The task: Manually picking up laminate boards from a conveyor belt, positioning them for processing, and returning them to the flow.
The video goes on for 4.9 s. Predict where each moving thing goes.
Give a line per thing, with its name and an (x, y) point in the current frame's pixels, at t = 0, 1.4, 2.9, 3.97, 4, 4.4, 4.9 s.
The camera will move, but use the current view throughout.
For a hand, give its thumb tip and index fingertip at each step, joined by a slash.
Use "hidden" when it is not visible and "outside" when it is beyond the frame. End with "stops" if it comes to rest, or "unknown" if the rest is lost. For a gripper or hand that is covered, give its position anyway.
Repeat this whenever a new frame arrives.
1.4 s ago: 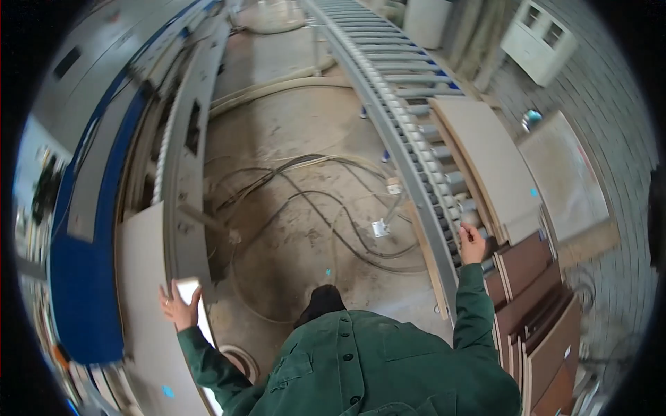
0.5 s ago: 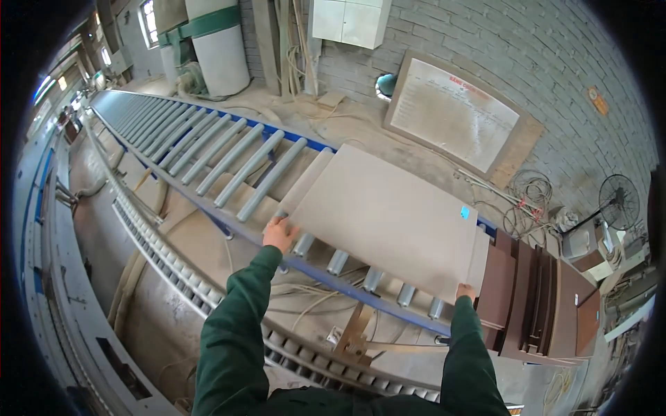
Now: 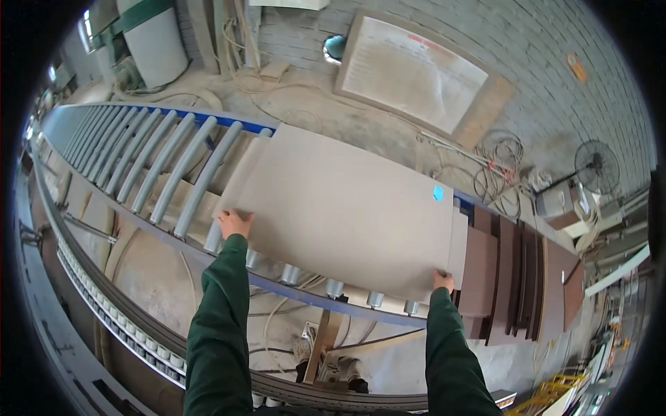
wide taupe laminate board with blue sticker: (343, 213) (303, 304) outside outside outside outside outside
left hand: (252, 217)/(236, 214) outside outside outside outside outside outside
right hand: (438, 271)/(446, 274) (477, 260)/(468, 256) outside outside outside outside outside

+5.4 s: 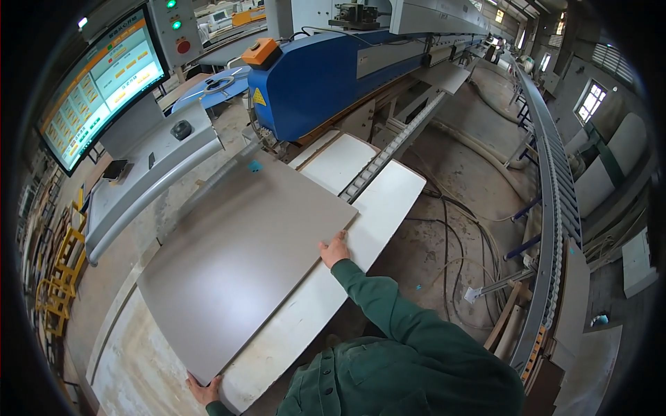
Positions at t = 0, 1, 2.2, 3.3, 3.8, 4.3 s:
wide taupe laminate board with blue sticker: (245, 260) (244, 260) (245, 257) (290, 214) (311, 194) (344, 163)
left hand: (219, 381)/(187, 372) (218, 382)/(186, 372) (224, 382)/(192, 375) (277, 321)/(241, 316) (297, 292)/(261, 289) (319, 249)/(287, 245)
right hand: (321, 244)/(347, 231) (321, 244)/(348, 230) (328, 245)/(353, 231) (375, 184)/(394, 177) (395, 178)/(401, 171) (506, 259)/(507, 257)

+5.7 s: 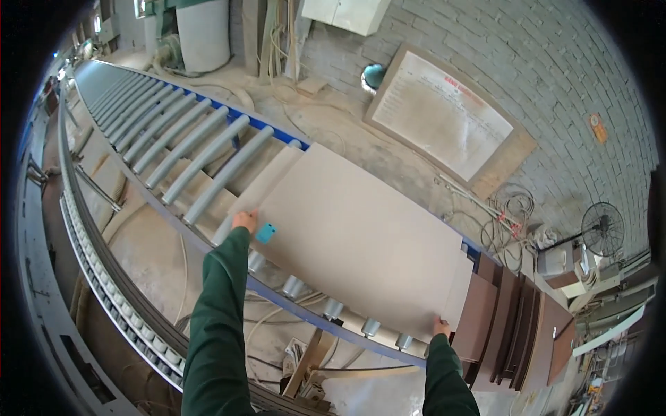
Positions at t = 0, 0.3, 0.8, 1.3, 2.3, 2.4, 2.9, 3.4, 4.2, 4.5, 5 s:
wide taupe laminate board with blue sticker: (356, 242) (354, 249) (354, 271) outside hidden hidden hidden hidden hidden hidden hidden
left hand: (258, 209)/(250, 217) (250, 226)/(239, 228) (246, 232)/(235, 238) outside unknown
right hand: (435, 316)/(439, 321) (434, 330)/(437, 335) (467, 321)/(459, 323) (509, 353)/(493, 348) unknown

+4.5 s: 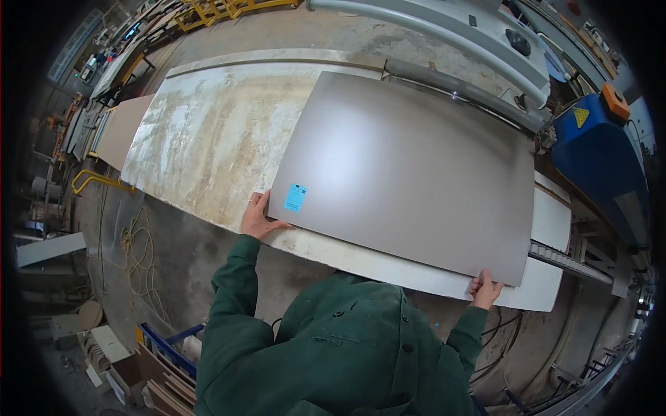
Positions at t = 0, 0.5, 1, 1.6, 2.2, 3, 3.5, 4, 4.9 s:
wide taupe laminate board with blue sticker: (411, 175) (416, 163) (429, 159) (429, 162) (448, 168) (482, 186) (500, 190) (519, 199) hidden
left hand: (288, 226)/(271, 191) (290, 208)/(277, 173) (287, 202)/(275, 169) (289, 195)/(280, 172) (308, 200)/(300, 179) (372, 221)/(360, 192) (406, 232)/(398, 200) (454, 245)/(443, 212) outside
right hand: (487, 269)/(496, 273) (487, 249)/(506, 263) (477, 244)/(501, 260) (479, 242)/(501, 261) (498, 248)/(515, 267) (531, 258)/(542, 274) (546, 262)/(554, 273) (513, 359)/(513, 357) outside

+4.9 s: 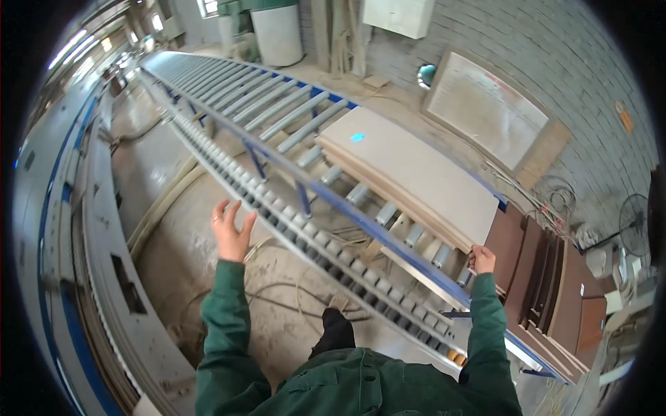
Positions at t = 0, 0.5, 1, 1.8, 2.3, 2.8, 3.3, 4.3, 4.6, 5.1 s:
narrow taupe laminate board with blue sticker: (416, 172) (402, 159) (401, 166) (391, 185) (341, 207) outside outside outside stops
left hand: (251, 216)/(238, 203) (323, 138)/(315, 136) (331, 132)/(321, 131) (293, 132)/(277, 134) (182, 193)/(182, 211) outside unknown
right hand: (475, 246)/(471, 247) (481, 242)/(483, 249) (488, 241)/(495, 251) (492, 271)/(492, 280) (514, 267)/(517, 257) (388, 260)/(382, 237) (243, 403)/(241, 396) outside outside outside

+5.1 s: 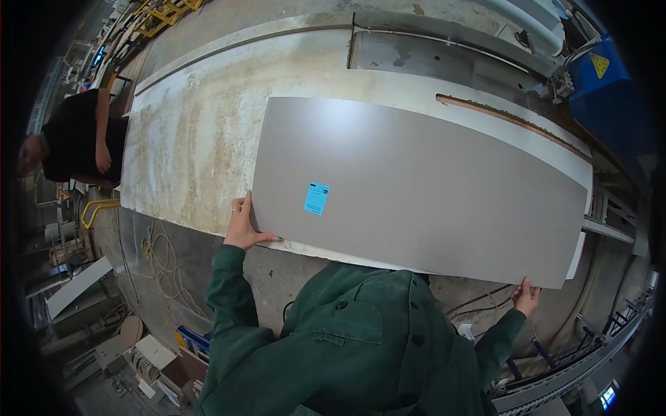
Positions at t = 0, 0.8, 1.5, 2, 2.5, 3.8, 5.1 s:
narrow taupe laminate board with blue sticker: (427, 187) (462, 167) (475, 98) (520, 119) (567, 135) (611, 172) (595, 385)
left hand: (274, 239)/(250, 192) (246, 207)/(222, 174) (248, 139)/(230, 116) (251, 135)/(239, 120) (285, 133)/(273, 119) (425, 147)/(398, 119) (510, 408)/(514, 407)
right hand: (528, 277)/(538, 280) (508, 231)/(530, 239) (507, 163)/(530, 174) (517, 160)/(538, 176) (542, 166)/(557, 182) (580, 235)/(586, 234) outside

